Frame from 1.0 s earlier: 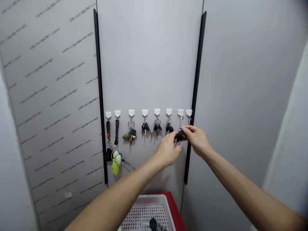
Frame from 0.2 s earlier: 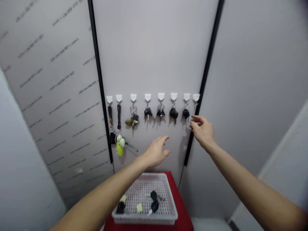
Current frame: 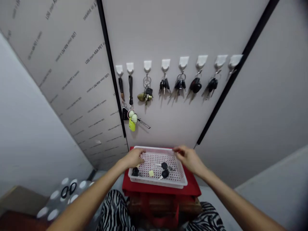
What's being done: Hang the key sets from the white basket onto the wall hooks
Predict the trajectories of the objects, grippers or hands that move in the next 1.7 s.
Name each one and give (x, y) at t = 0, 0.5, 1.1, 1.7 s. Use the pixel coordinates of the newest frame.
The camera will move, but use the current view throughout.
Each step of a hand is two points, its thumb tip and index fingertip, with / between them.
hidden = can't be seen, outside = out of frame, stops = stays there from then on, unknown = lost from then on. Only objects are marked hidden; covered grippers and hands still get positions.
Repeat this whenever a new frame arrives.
black fob key set: (165, 170) (164, 168) (176, 151) (231, 142)
left hand: (145, 161)/(148, 153) (162, 173)/(163, 169) (168, 147)/(162, 146) (220, 144)/(211, 137)
right hand: (177, 153)/(173, 151) (169, 170)/(163, 167) (174, 154)/(170, 154) (206, 125)/(200, 124)

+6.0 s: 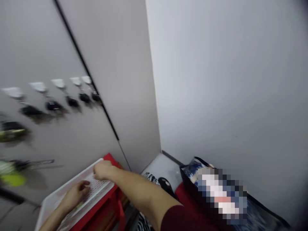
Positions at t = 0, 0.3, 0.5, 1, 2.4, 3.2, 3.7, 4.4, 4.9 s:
key set with brown strap: hidden outside outside outside outside outside (33, 197) (49, 196) (49, 196)
strap keychain with neon green charms: (9, 173) (9, 173) (9, 173) (9, 173) outside outside (42, 208) (64, 192) (64, 192)
key set with olive green charm: (12, 131) (12, 131) (12, 131) (12, 131) (12, 131) (12, 131) (12, 131) (10, 126) outside
small bunch of black keys: (32, 112) (32, 112) (32, 112) (32, 112) outside (66, 183) (73, 181) hidden hidden
black keys on large ring: (54, 106) (54, 106) (54, 106) (54, 106) (54, 106) (54, 106) (54, 106) (44, 94) (50, 168)
left hand: (90, 187)/(92, 186) (38, 201)/(43, 184) outside outside outside unknown

